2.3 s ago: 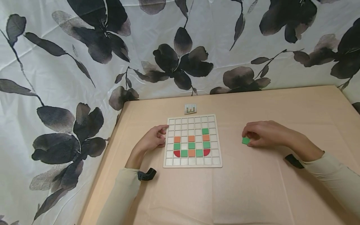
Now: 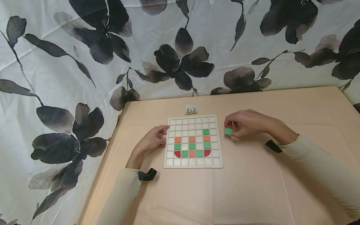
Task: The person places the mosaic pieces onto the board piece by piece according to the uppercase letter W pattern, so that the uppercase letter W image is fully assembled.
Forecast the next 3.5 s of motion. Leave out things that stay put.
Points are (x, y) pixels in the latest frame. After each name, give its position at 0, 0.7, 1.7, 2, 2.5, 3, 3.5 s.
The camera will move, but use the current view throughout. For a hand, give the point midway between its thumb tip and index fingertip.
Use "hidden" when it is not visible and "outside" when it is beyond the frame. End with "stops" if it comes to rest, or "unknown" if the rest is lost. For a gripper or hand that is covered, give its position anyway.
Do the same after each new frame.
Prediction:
green square mosaic tile: (228, 131) (214, 132) (196, 133) (190, 133) (183, 134) (180, 133) (178, 133)
right hand: (230, 133) (216, 132) (196, 134) (189, 135) (183, 134) (179, 133) (178, 133)

